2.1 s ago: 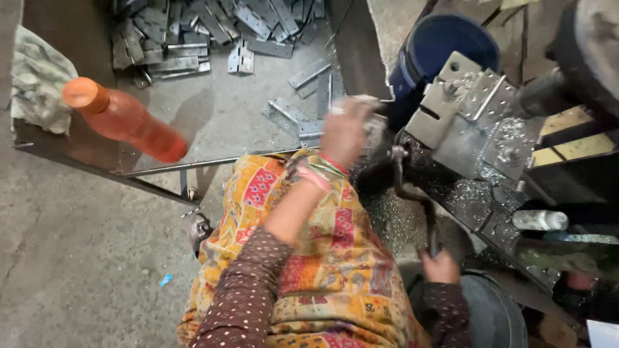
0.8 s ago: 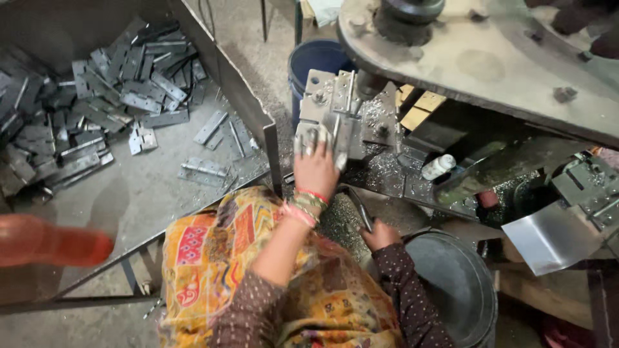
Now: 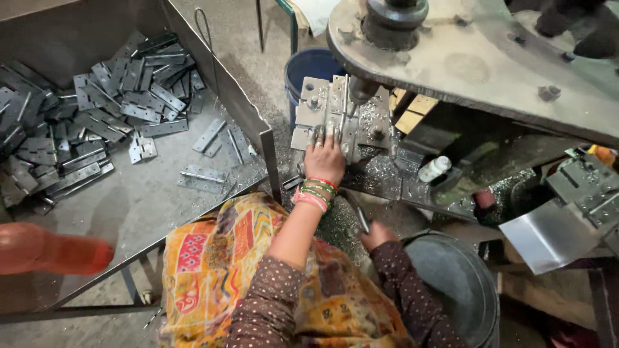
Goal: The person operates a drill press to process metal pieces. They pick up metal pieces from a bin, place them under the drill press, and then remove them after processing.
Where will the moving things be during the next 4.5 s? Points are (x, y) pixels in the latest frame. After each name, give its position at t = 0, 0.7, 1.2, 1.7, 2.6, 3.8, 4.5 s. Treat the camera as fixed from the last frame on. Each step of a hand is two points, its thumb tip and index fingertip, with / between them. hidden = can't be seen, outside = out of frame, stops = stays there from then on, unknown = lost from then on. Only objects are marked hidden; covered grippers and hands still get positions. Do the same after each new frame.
steel hinge: (341, 135) (338, 125) (341, 118) (344, 108) (345, 146) (342, 134) (342, 119)
left hand: (338, 154)/(335, 147) (336, 152)/(332, 144) (338, 146)/(336, 138) (338, 145)/(336, 135) (336, 174)/(336, 160) (342, 155)/(336, 143) (337, 145)/(335, 141)

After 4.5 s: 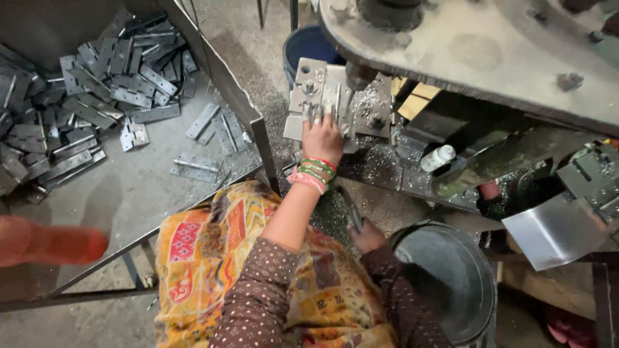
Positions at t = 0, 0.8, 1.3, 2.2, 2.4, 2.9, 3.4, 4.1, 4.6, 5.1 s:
bent metal lever handle: (352, 210) (348, 209) (350, 211) (360, 208) (377, 197) (390, 194) (378, 195) (363, 200) (354, 209) (353, 206)
steel hinge: (338, 106) (335, 105) (341, 89) (339, 79) stops
steel hinge: (195, 167) (195, 167) (195, 167) (195, 167) (195, 167) (214, 162) (200, 131) (338, 128) (338, 115) (339, 114)
left hand: (333, 133)/(332, 129) (331, 143)/(331, 139) (336, 129)/(337, 124) (297, 130)/(297, 115) (217, 137)/(193, 125) (213, 144)/(185, 125) (188, 140)/(183, 127) (338, 155)/(332, 142) (339, 140)/(334, 137) (335, 143)/(334, 141)
right hand: (345, 225)/(356, 220) (350, 222)/(360, 211) (349, 223)/(360, 215) (360, 222)/(373, 219) (370, 222)/(389, 226) (387, 217)/(404, 221) (373, 218)/(389, 216) (357, 221)/(375, 220) (355, 221)/(366, 215) (350, 221)/(359, 215)

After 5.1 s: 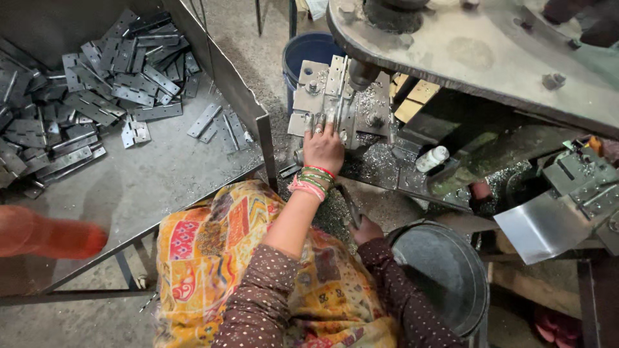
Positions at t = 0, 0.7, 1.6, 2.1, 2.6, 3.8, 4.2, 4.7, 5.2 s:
steel hinge: (339, 116) (339, 114) (339, 113) (339, 105) (337, 104) (341, 86) (339, 123) (346, 116) (336, 128)
left hand: (336, 143)/(334, 141) (336, 143)/(336, 141) (334, 141)/(333, 136) (335, 134)/(334, 132) (336, 136)/(333, 133) (335, 117)/(334, 117) (337, 157)/(336, 154) (352, 132)/(347, 128) (339, 150)/(330, 133)
right hand: (348, 220)/(356, 214) (346, 215)/(357, 210) (346, 222)/(361, 222) (348, 221)/(360, 220) (350, 217)/(360, 209) (351, 220)/(363, 217) (349, 222)/(366, 226) stops

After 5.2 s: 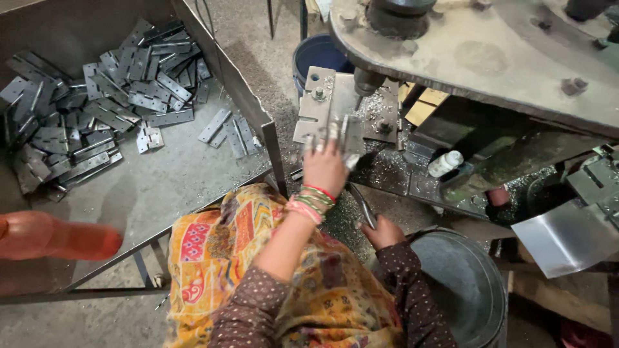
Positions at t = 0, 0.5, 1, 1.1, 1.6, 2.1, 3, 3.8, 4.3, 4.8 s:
bent metal lever handle: (366, 209) (355, 215) (357, 218) (356, 215) (357, 216) (364, 214) (397, 208) (394, 208) (393, 207) (373, 211)
steel hinge: (343, 134) (346, 121) (347, 110) (346, 111) (350, 95) (349, 91) stops
steel hinge: (216, 128) (216, 128) (216, 128) (216, 128) (216, 128) (216, 128) (225, 124) (218, 169) (217, 186) (261, 143)
left hand: (346, 157)/(336, 139) (346, 151)/(340, 142) (343, 140)/(342, 136) (342, 143)/(340, 139) (346, 132)/(346, 129) (343, 127)/(343, 129) (222, 132)/(222, 122) (210, 149)/(204, 142) (209, 173)/(197, 171) (229, 153)/(231, 151)
right hand: (358, 226)/(373, 231) (360, 227)/(369, 222) (356, 227)/(367, 223) (357, 227)/(369, 221) (359, 227)/(370, 222) (353, 232)/(365, 230) (394, 234)/(409, 237) (390, 231)/(406, 240) (388, 229)/(405, 236) (368, 229)/(383, 227)

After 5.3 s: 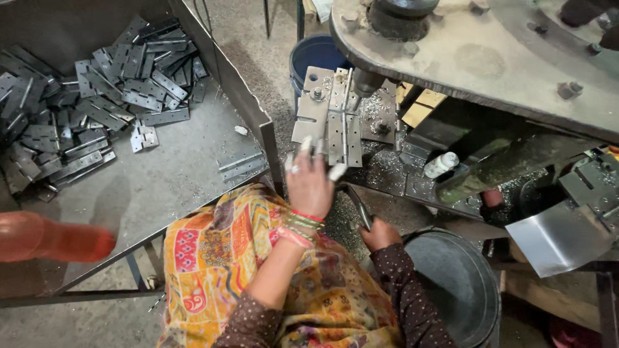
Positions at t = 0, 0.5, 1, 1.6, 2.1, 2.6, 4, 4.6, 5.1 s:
steel hinge: (343, 139) (345, 129) (342, 123) (345, 125) (343, 121) (345, 114) (346, 130) (329, 137) (345, 139)
left hand: (330, 175)/(317, 147) (341, 152)/(337, 146) (340, 153)/(340, 151) (338, 149)/(337, 142) (341, 148)/(339, 144) (339, 146)/(337, 143) (340, 166)/(339, 158) (351, 142)/(351, 134) (346, 160)/(339, 148)

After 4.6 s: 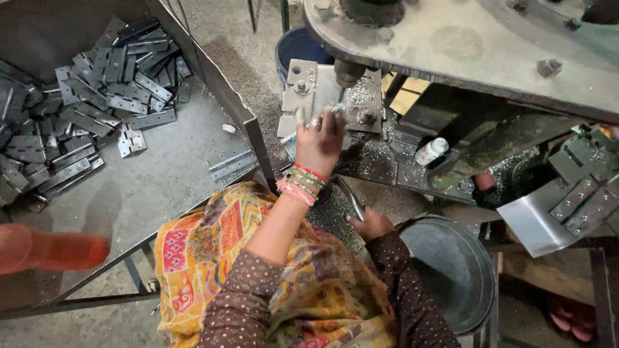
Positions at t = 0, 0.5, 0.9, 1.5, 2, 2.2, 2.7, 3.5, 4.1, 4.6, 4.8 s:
bent metal lever handle: (355, 203) (356, 202) (354, 208) (348, 208) (349, 207) (349, 207) (350, 208) (354, 207) (383, 204) stops
steel hinge: (314, 130) (331, 131) (329, 115) (330, 114) (330, 102) (329, 103) (333, 89) (334, 79) stops
steel hinge: (231, 163) (231, 163) (231, 163) (231, 163) (231, 163) (231, 163) (231, 163) (231, 163) (237, 159) (214, 174) (225, 171)
left hand: (338, 133)/(337, 124) (335, 151)/(328, 140) (336, 141)/(329, 131) (330, 141)/(326, 132) (331, 129)/(328, 123) (328, 134)/(327, 129) (332, 126)/(332, 124) (320, 129)/(321, 118) (224, 158)/(221, 155) (195, 163)/(184, 158) (214, 162)/(192, 144)
right hand: (348, 218)/(364, 222) (350, 218)/(364, 219) (350, 217)/(361, 214) (349, 217)/(358, 205) (349, 220)/(360, 214) (348, 220)/(357, 215) (353, 219)/(365, 211) (355, 221)/(367, 211) (378, 222)/(394, 224) stops

